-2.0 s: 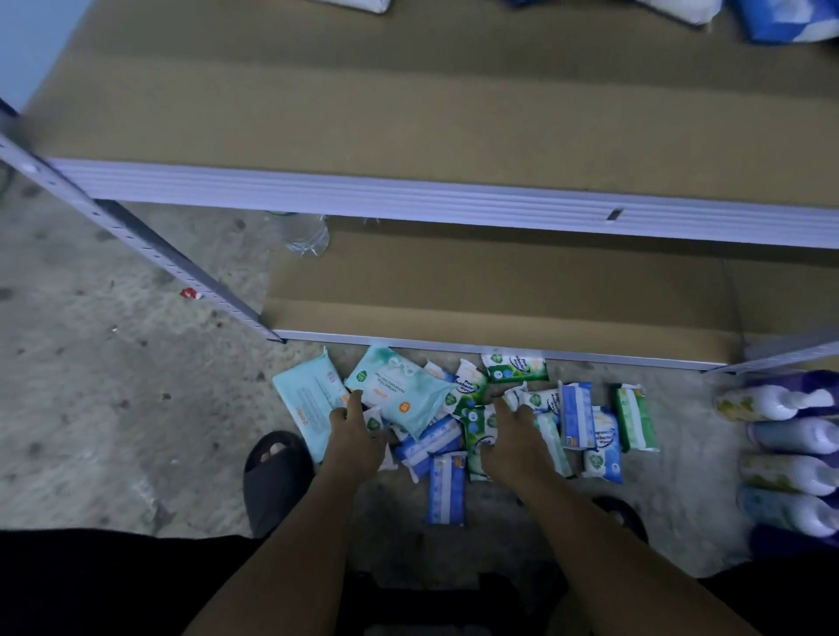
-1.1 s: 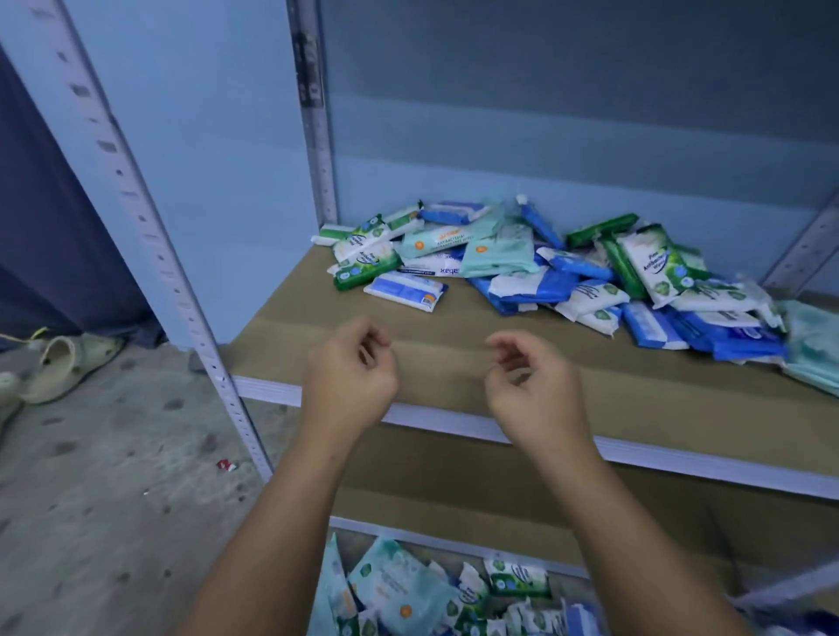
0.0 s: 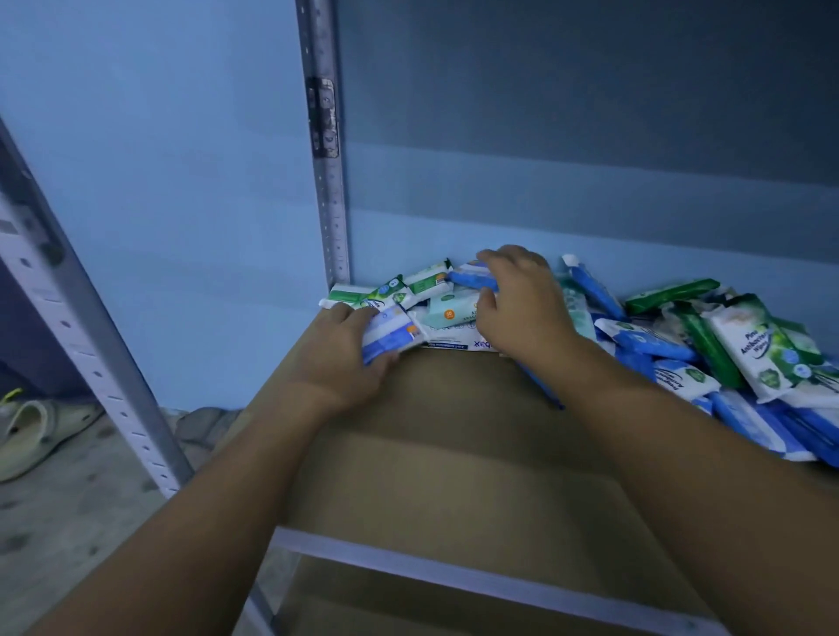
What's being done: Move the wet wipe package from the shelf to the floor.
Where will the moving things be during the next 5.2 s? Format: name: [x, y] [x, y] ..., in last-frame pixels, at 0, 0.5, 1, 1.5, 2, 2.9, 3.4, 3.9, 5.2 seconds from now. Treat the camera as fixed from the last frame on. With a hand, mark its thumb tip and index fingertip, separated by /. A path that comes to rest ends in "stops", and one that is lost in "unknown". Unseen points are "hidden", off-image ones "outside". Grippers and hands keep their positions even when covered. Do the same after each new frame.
bunch of small blue and green wipe packs: [387, 334] [381, 338] [341, 297] [348, 305] [353, 309] outside outside outside hidden
small blue wipe pack: [477, 275] [473, 279] [435, 257] [425, 280] [487, 293] outside outside outside hidden
large blue and white wipe pack: [598, 374] [598, 374] [598, 374] [598, 374] [598, 374] [598, 374] hidden hidden [623, 388]
large blue Antabax wipe pack: [813, 433] [813, 433] [813, 433] [813, 433] [813, 433] [813, 433] hidden hidden outside
left hand: [395, 352]/[373, 318] [382, 361]/[368, 335] [357, 307]/[333, 300] [359, 316]/[336, 304] [370, 329]/[342, 316] outside outside outside [770, 449]/[714, 383]
right hand: [492, 291]/[483, 256] [467, 309]/[494, 267] [440, 278]/[443, 260] [430, 297]/[433, 274] [482, 323]/[511, 301] outside outside outside outside

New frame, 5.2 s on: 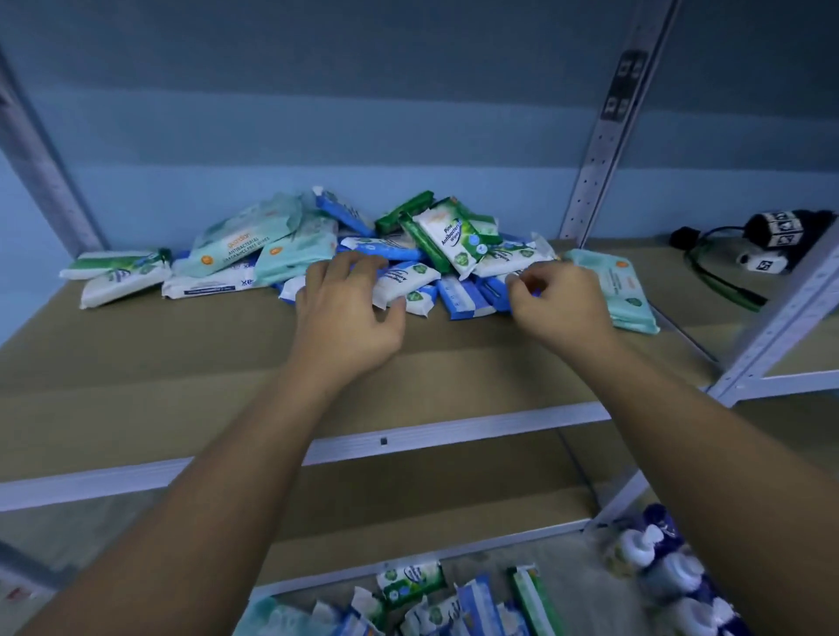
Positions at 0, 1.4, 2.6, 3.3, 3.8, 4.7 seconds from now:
large blue and white wipe pack: [321, 282] [349, 317] [394, 600] [398, 618] [379, 612] [379, 612]
large blue Antabax wipe pack: [505, 291] [533, 339] [466, 594] stops
green and white wipe pack bunch: [452, 236] [452, 236] [452, 236] [452, 236] [452, 236] [448, 303]
left hand: [399, 297]/[381, 262] [346, 341]/[300, 347] outside/[363, 582] [383, 623]/[362, 580] [444, 487]/[466, 458] [469, 313]/[421, 296]
right hand: [515, 280]/[522, 302] [515, 347]/[556, 337] [444, 623]/[475, 586] outside/[466, 591] [537, 449]/[536, 450] [511, 312]/[499, 309]

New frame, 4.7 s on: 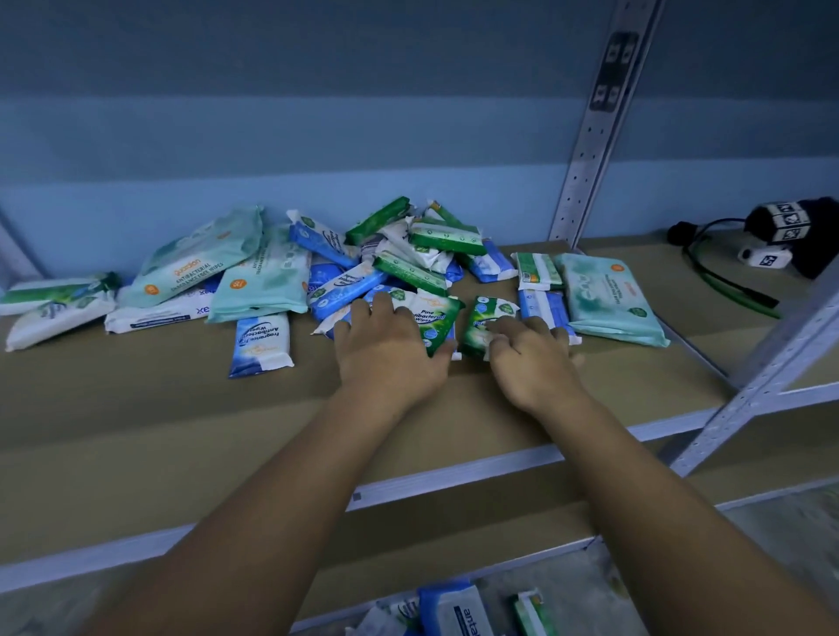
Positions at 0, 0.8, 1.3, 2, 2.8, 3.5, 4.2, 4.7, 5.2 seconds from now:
green and white wipe pack bunch: [430, 321] [447, 310] [467, 328] [451, 512] outside outside outside stops
pair of small green and blue wipe packs: [489, 324] [547, 291] [535, 306] [524, 464] outside outside outside stops
left hand: [451, 338]/[398, 318] [455, 344]/[419, 308] [463, 359]/[442, 318] [424, 518]/[428, 468] outside outside outside/[288, 634] [216, 459]/[235, 429] [286, 356]/[287, 329]
right hand: [499, 334]/[486, 329] [541, 315]/[575, 304] [525, 336]/[570, 318] [522, 511]/[563, 497] outside outside outside/[368, 601] [361, 431]/[356, 361] [326, 321]/[350, 310]

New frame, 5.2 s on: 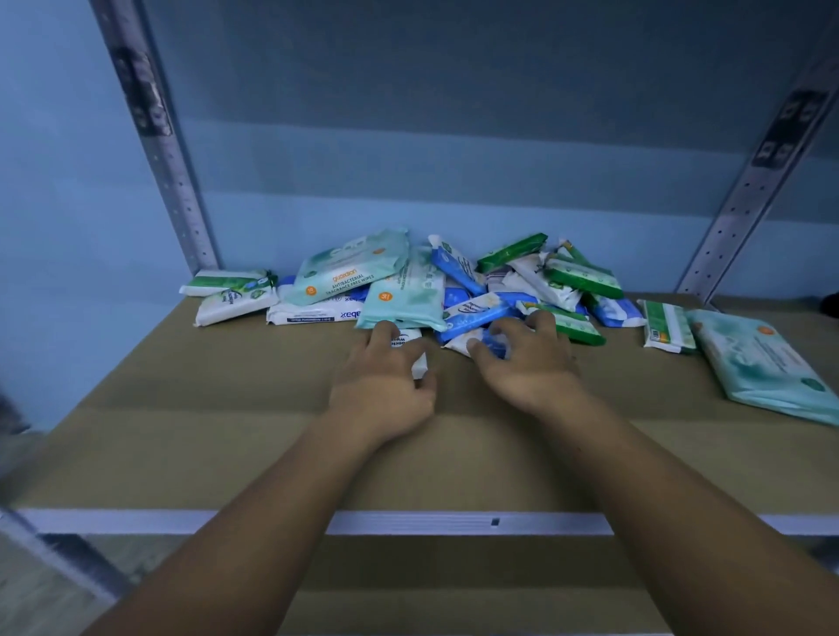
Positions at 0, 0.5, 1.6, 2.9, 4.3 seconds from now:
small blue and white wipe pack bunch: [409, 354] [397, 357] [490, 327] outside outside
small blue and white wipe pack bunch: [480, 344] [503, 351] [562, 373] outside outside
left hand: [432, 369]/[430, 345] [385, 389]/[374, 345] [483, 345]/[465, 313] outside outside/[334, 608]
right hand: [470, 343]/[487, 335] [515, 387]/[516, 337] [554, 389]/[586, 378] outside outside/[428, 628]

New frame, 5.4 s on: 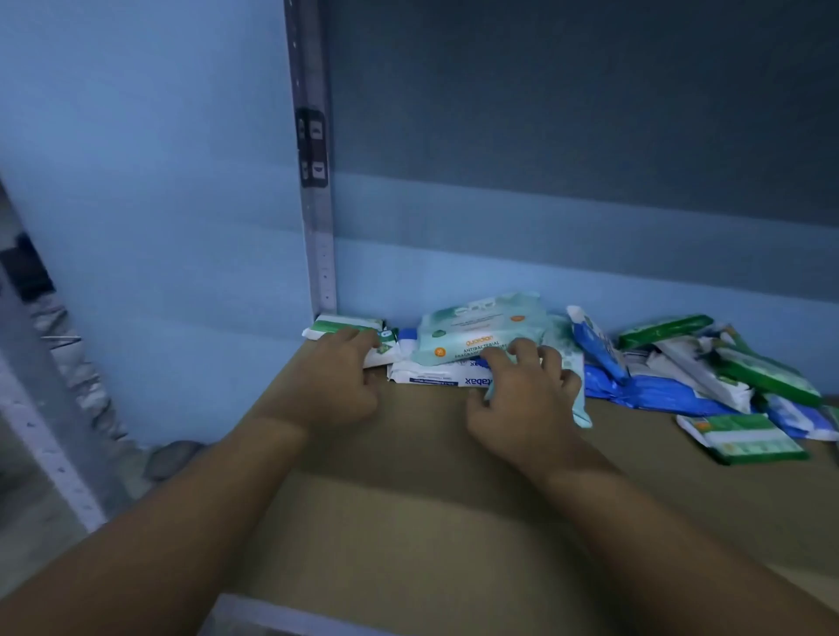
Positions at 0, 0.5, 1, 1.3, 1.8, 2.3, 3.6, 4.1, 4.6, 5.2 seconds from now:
small white and green wipe pack bunch: [374, 349] [357, 339] [371, 332] [372, 334] [499, 334] [678, 401] [833, 579] outside outside outside
small blue wipe pack bunched with a green one: [596, 344] [596, 344] [583, 326] [585, 342] [602, 357] [763, 426] outside outside outside outside
left hand: [367, 378]/[377, 346] [346, 366]/[341, 334] [359, 348]/[362, 323] [377, 346]/[352, 329] [494, 360]/[477, 320] [665, 430]/[642, 378] [785, 594]/[736, 510] outside outside outside
right hand: [479, 394]/[483, 356] [432, 348]/[431, 330] [583, 333]/[573, 309] [588, 366]/[592, 327] [582, 385]/[602, 361] [763, 458]/[742, 421] outside outside outside outside

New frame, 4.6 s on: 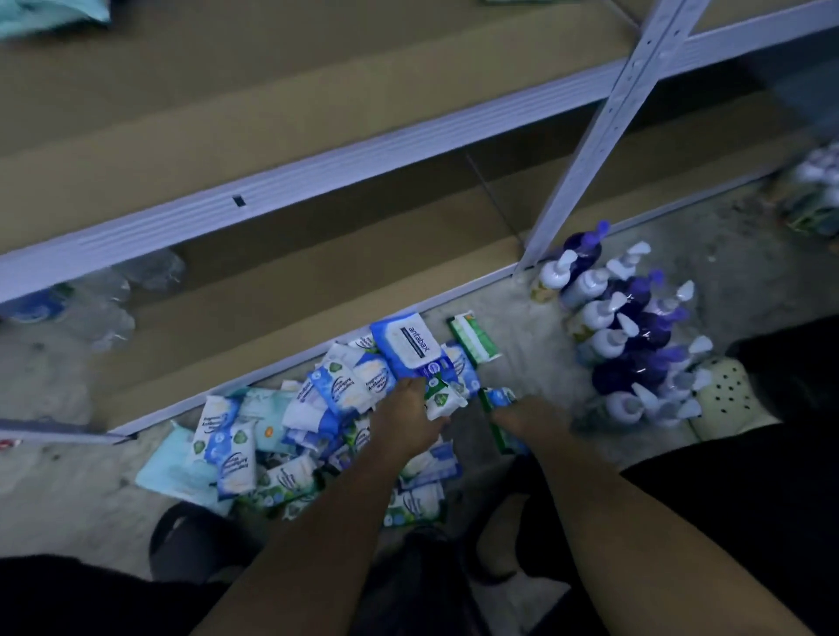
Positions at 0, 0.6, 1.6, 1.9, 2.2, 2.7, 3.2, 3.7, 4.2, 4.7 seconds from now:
small white and green wipe pack bunch: [442, 397] [436, 409] [409, 483] hidden hidden hidden hidden hidden hidden hidden
small blue wipe pack bunched with a green one: [505, 417] [489, 412] [464, 465] [464, 465] hidden hidden hidden hidden hidden hidden
left hand: [451, 415]/[424, 382] [433, 406]/[423, 393] [398, 276]/[403, 249] [323, 75]/[332, 33] outside outside outside outside outside outside
right hand: [495, 409]/[513, 413] [480, 418]/[498, 409] [466, 254]/[457, 231] [490, 51]/[463, 24] outside outside outside outside outside outside

